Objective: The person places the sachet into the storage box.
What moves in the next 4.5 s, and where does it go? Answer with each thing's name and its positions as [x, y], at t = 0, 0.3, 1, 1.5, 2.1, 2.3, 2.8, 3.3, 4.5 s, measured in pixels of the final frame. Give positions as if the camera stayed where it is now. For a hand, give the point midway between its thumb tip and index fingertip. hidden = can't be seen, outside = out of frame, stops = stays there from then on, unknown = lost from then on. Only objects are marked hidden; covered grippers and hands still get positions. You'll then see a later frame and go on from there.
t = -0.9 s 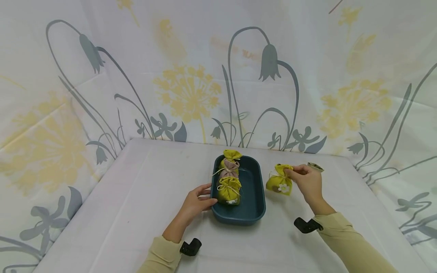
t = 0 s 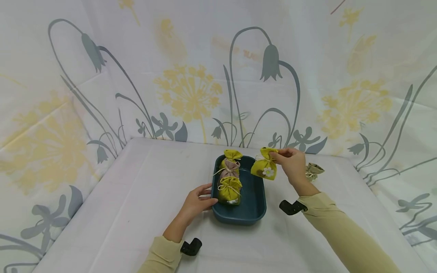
yellow drawstring sachet: [265, 166] [256, 164] [249, 171] stops
right hand: [274, 152] [266, 151] [254, 160] [255, 164] [261, 166] [264, 167] [272, 171] [285, 178] [318, 179]

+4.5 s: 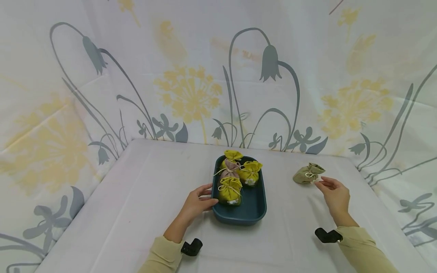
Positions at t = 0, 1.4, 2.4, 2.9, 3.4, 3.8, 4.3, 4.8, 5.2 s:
gray-green drawstring sachet: [308, 174] [306, 175] [300, 188] [290, 189] [275, 183] [258, 179] [252, 181] [251, 183] [249, 188]
right hand: [319, 179] [315, 168] [310, 176] [302, 176] [287, 169] [269, 164] [257, 168] [255, 172] [253, 177]

